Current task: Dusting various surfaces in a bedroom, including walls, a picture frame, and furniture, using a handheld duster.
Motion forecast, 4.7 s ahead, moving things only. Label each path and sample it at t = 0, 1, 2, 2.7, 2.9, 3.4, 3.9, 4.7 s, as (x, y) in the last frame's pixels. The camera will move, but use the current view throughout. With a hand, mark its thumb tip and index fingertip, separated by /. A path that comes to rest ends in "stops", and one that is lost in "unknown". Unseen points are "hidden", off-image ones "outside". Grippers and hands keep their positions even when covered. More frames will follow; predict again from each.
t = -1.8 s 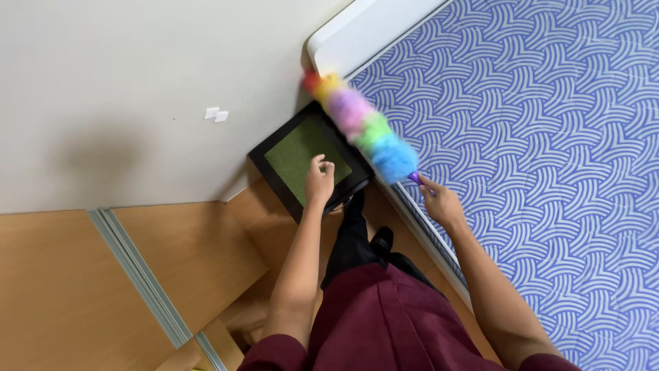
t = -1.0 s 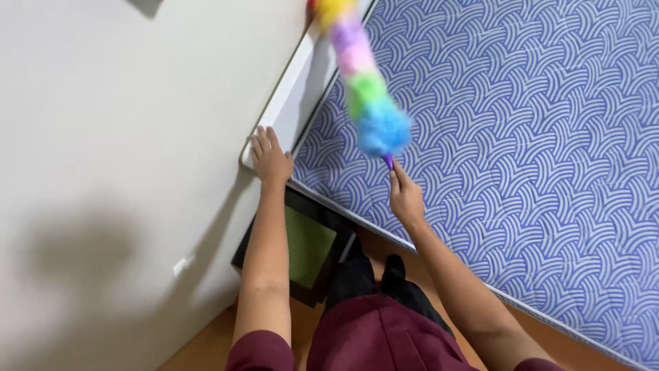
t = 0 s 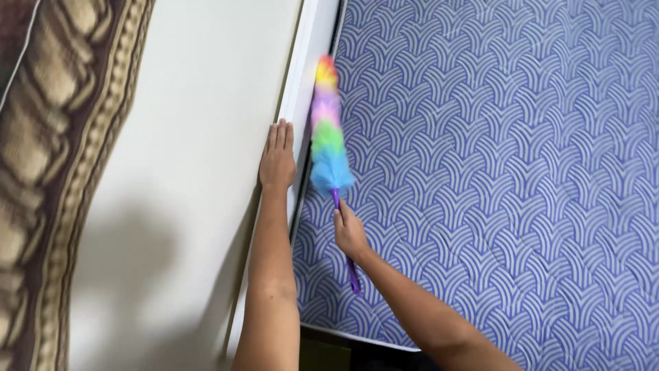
rainbow feather duster with purple handle: (327, 142) outside outside (335, 41) (327, 96) (329, 191) (299, 263) (324, 270)
left hand: (284, 152)/(287, 122) (301, 123)/(300, 97) (304, 120)/(304, 95) (306, 122)/(302, 100) (305, 119)/(297, 99) (309, 206)/(290, 188) (257, 344)/(239, 330) outside
right hand: (336, 209)/(337, 196) (344, 60)/(345, 57) (351, 11)/(353, 9) (319, 118)/(321, 111) (317, 173)/(320, 163) (350, 270)/(349, 251) (290, 362)/(294, 337) (368, 345)/(368, 335)

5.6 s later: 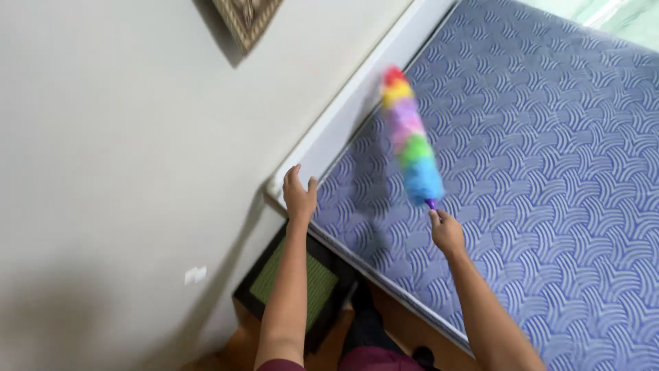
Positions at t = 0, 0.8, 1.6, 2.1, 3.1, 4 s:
rainbow feather duster with purple handle: (414, 150) outside outside outside outside outside
left hand: (314, 178)/(298, 165) outside outside outside outside outside
right hand: (430, 211)/(431, 212) (334, 81)/(338, 75) outside outside outside outside

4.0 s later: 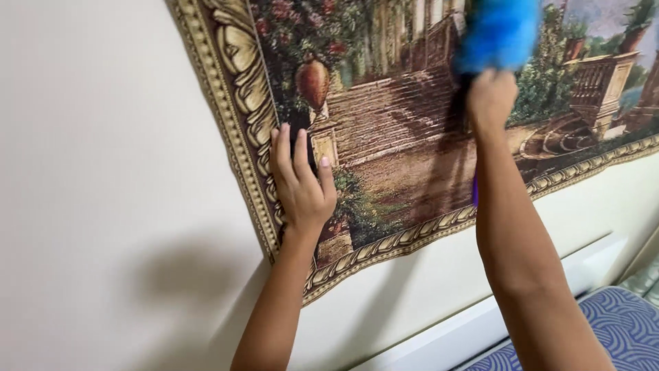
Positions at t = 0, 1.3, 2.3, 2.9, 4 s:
rainbow feather duster with purple handle: (499, 23) (347, 294) (557, 144) (637, 171) (472, 182)
left hand: (322, 157)/(301, 130) (344, 226)/(328, 202) (422, 195)/(421, 182) (429, 202)/(425, 194) (467, 185)/(464, 193)
right hand: (492, 67)/(482, 79) (392, 318)/(387, 305) (547, 188)/(547, 194) (591, 190)/(585, 196) (458, 296)/(454, 291)

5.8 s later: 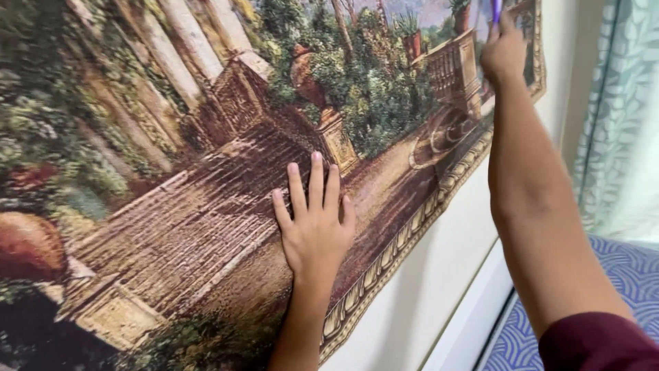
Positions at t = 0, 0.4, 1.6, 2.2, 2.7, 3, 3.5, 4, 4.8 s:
rainbow feather duster with purple handle: (495, 10) (512, 114) outside outside (406, 5) (70, 124) (308, 165) (384, 213) (528, 177)
left hand: (344, 198)/(332, 168) (340, 206)/(331, 175) (337, 274)/(327, 240) (341, 287)/(327, 250) (341, 286)/(328, 247) (333, 310)/(326, 270) outside outside outside
right hand: (496, 30)/(497, 22) (480, 190)/(488, 176) (442, 96)/(451, 78) outside (405, 24)/outside (332, 183)/(312, 166) outside/(332, 344) outside (495, 216)/(482, 234)

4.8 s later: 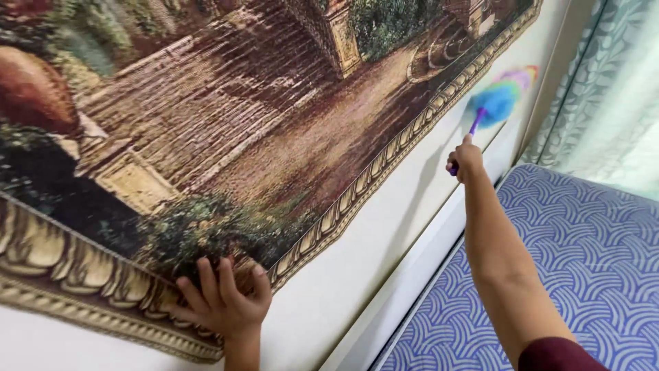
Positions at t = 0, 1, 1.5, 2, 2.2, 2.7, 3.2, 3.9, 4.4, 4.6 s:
rainbow feather duster with purple handle: (502, 95) (222, 279) outside outside outside outside outside outside outside outside
left hand: (254, 268)/(223, 258) outside outside outside outside outside outside outside outside outside
right hand: (467, 133)/(453, 149) outside outside outside/(116, 359) outside outside outside outside outside outside

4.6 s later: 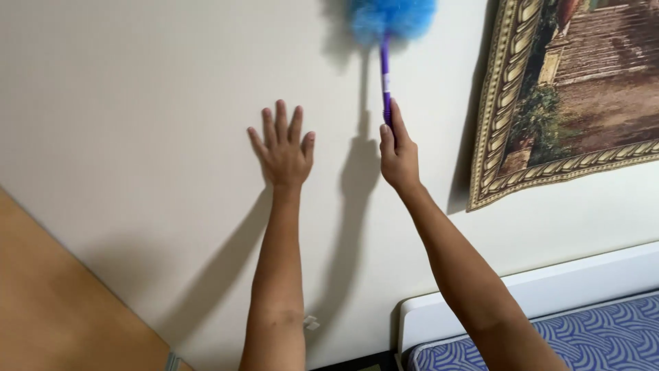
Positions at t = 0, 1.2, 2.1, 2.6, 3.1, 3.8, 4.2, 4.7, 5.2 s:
rainbow feather duster with purple handle: (391, 14) (221, 63) (236, 120) (357, 146) (316, 156) (199, 228) (209, 198) (280, 177) (303, 192)
left hand: (311, 133)/(297, 107) (215, 112)/(178, 89) (199, 138)/(157, 120) (315, 146)/(291, 117) (270, 155)/(243, 131) (125, 184)/(92, 173) (98, 203)/(56, 187) (116, 236)/(92, 230) (121, 267)/(111, 263)
right hand: (399, 125)/(410, 99) (266, 208)/(270, 184) (302, 230)/(309, 238) (339, 252)/(338, 255) (331, 250)/(332, 260) (242, 294)/(248, 290) (234, 254)/(240, 249) (313, 227)/(319, 228) (339, 236)/(349, 234)

